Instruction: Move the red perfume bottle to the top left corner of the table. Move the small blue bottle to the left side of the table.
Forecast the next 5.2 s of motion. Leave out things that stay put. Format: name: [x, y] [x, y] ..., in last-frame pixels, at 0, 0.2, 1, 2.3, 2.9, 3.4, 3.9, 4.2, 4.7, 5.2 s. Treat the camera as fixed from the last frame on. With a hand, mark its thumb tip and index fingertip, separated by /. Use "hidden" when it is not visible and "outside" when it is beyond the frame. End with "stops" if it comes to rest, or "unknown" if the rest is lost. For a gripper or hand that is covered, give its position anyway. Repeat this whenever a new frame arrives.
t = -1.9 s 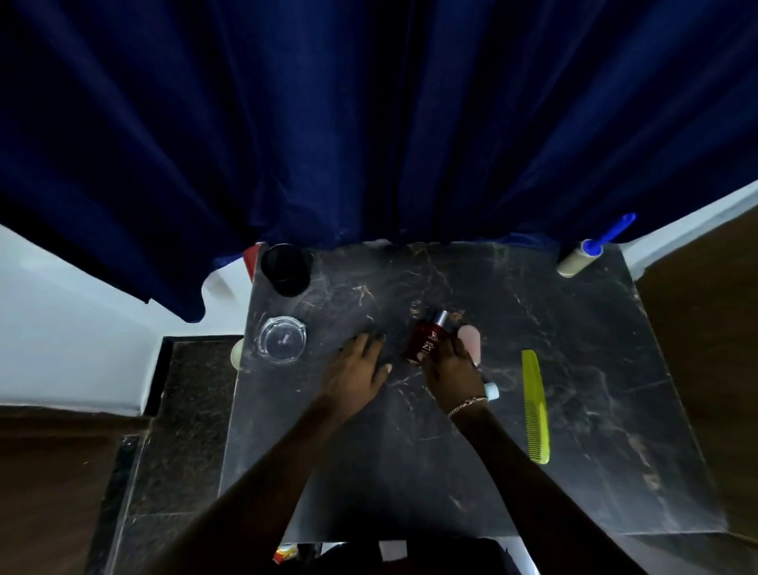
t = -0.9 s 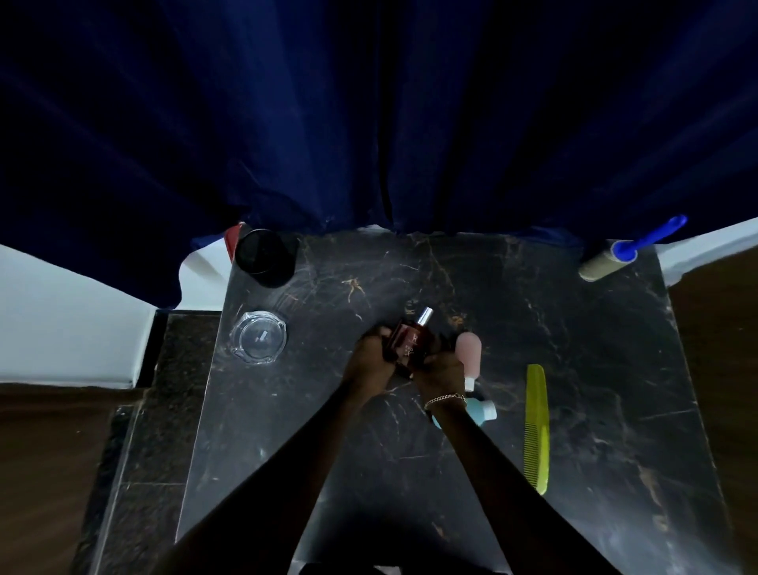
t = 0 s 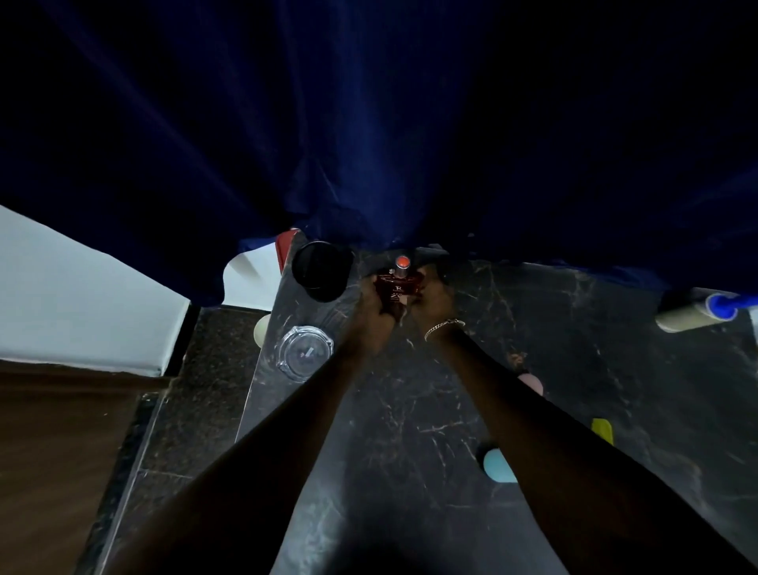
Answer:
small blue bottle: [502, 466] [502, 466] [502, 466] [521, 467] [505, 469] [438, 434] [390, 366] [384, 342] [377, 329] [378, 329]
left hand: [395, 308]/[383, 280] [386, 308]/[376, 270] [389, 328]/[373, 291] [519, 485]/[501, 446] [489, 475]/[492, 445] [427, 435]/[445, 407] [386, 386]/[382, 365] [376, 373]/[375, 342] [370, 363]/[370, 331] [367, 377]/[358, 336]

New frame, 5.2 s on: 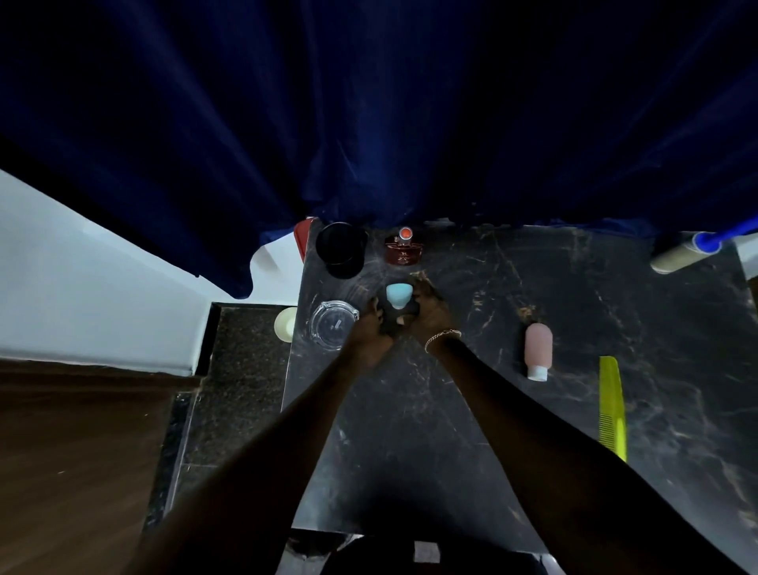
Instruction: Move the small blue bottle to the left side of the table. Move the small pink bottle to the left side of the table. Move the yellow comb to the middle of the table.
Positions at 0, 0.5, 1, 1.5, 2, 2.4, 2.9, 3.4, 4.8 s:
small pink bottle: [538, 350] [538, 350] [538, 348] [532, 348] [523, 350] [479, 348] [414, 336] [398, 337] [397, 339]
left hand: [394, 337]/[381, 303] [428, 379]/[408, 336] [513, 378]/[496, 337] [532, 355]/[525, 348] [526, 367]/[516, 356] [476, 367]/[469, 356] [401, 354]/[398, 346] [387, 348]/[385, 339] [496, 402]/[488, 391]
right hand: [405, 320]/[413, 279] [448, 371]/[470, 334] [536, 375]/[555, 354] [547, 354]/[551, 348] [539, 359]/[539, 348] [492, 367]/[499, 352] [416, 348]/[430, 330] [401, 343]/[411, 331] [547, 413]/[558, 392]

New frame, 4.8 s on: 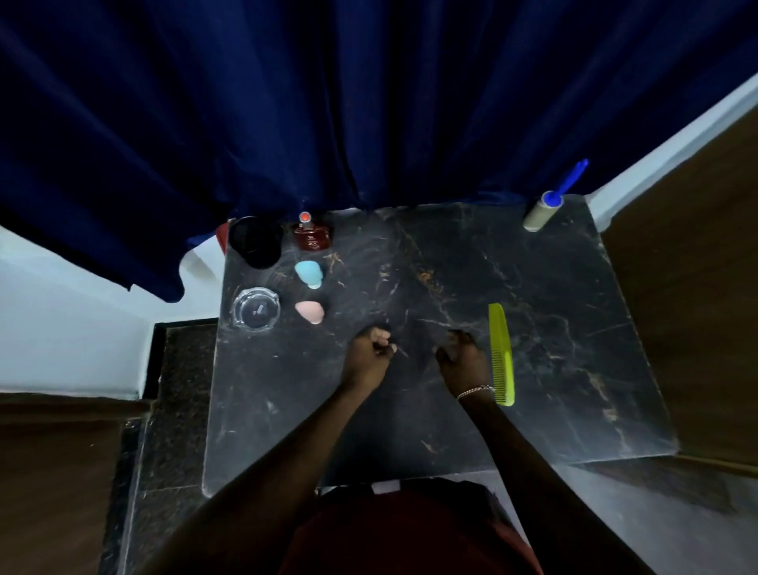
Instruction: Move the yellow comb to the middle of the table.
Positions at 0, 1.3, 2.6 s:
yellow comb: [501, 353] [484, 359] [363, 280]
left hand: [393, 348]/[388, 340] [481, 364]/[490, 364] [359, 290]/[357, 289]
right hand: [438, 351]/[448, 334] [495, 365]/[497, 362] [371, 289]/[373, 286]

